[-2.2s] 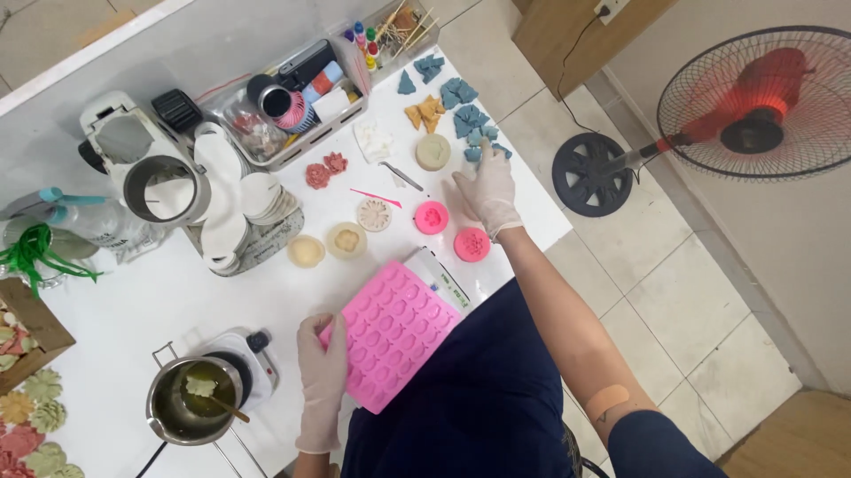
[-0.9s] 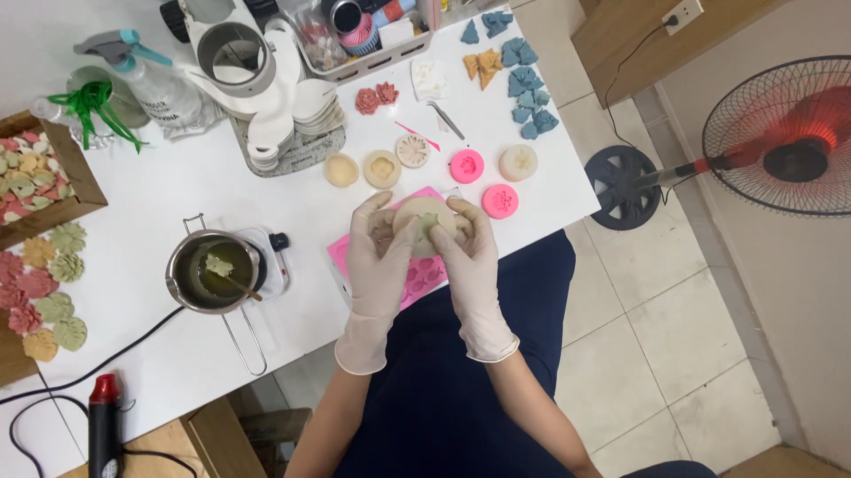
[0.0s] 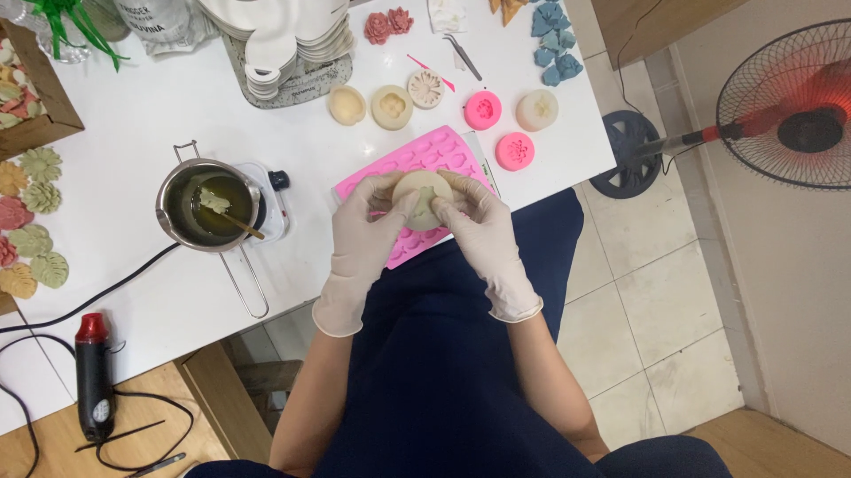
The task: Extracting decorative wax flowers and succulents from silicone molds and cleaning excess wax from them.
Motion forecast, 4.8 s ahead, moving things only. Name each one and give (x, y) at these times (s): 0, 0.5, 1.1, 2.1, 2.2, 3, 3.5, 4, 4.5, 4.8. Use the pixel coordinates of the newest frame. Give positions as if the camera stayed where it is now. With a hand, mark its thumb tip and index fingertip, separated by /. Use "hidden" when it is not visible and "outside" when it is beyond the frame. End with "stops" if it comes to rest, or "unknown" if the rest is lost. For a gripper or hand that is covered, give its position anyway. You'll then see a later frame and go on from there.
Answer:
round translucent silicone mold with green wax succulent: (422, 199) (418, 204) (422, 195) (415, 189) (415, 191) (412, 184) (412, 189) (415, 189) (412, 198) (419, 197)
left hand: (412, 200)/(401, 176) (401, 195)/(397, 176) (395, 180)/(392, 181) (393, 187)/(393, 177) (394, 190)/(391, 179) (397, 192)/(392, 171) (396, 203)/(395, 176) (402, 200)/(396, 183) (414, 197)/(404, 170) (408, 183)/(403, 174)
right hand: (439, 203)/(441, 176) (439, 209)/(435, 177) (448, 193)/(435, 175) (442, 186)/(441, 172) (441, 188)/(441, 173) (430, 192)/(429, 167) (434, 204)/(432, 173) (434, 194)/(433, 174) (435, 192)/(453, 183) (416, 212)/(441, 194)

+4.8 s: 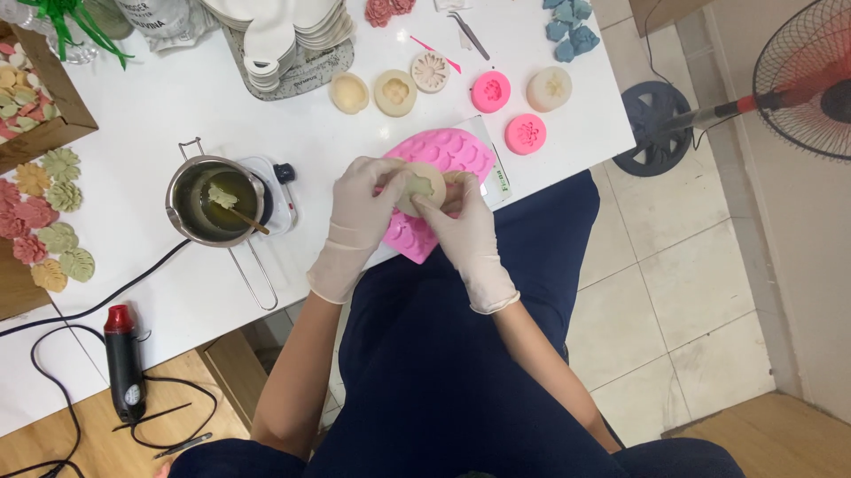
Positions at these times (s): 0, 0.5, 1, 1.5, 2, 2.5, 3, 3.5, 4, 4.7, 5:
round translucent silicone mold with green wax succulent: (420, 189) (425, 205) (428, 206) (431, 187) (430, 183) (430, 186) (431, 179) (428, 198) (420, 188) stops
left hand: (406, 175)/(401, 166) (403, 184)/(399, 180) (401, 192)/(408, 183) (417, 192)/(417, 171) (417, 204)/(414, 167) (417, 200)/(413, 165) (419, 196)/(426, 159) (406, 205)/(424, 176) (393, 199)/(411, 165) (398, 190)/(414, 160) (404, 186)/(421, 161)
right hand: (414, 205)/(441, 186) (443, 211)/(441, 182) (453, 208)/(452, 203) (454, 185)/(452, 173) (450, 188)/(447, 166) (445, 201)/(441, 166) (454, 193)/(439, 156) (446, 210)/(437, 170) (444, 193)/(433, 159) (445, 191)/(437, 163) (445, 189)/(435, 167)

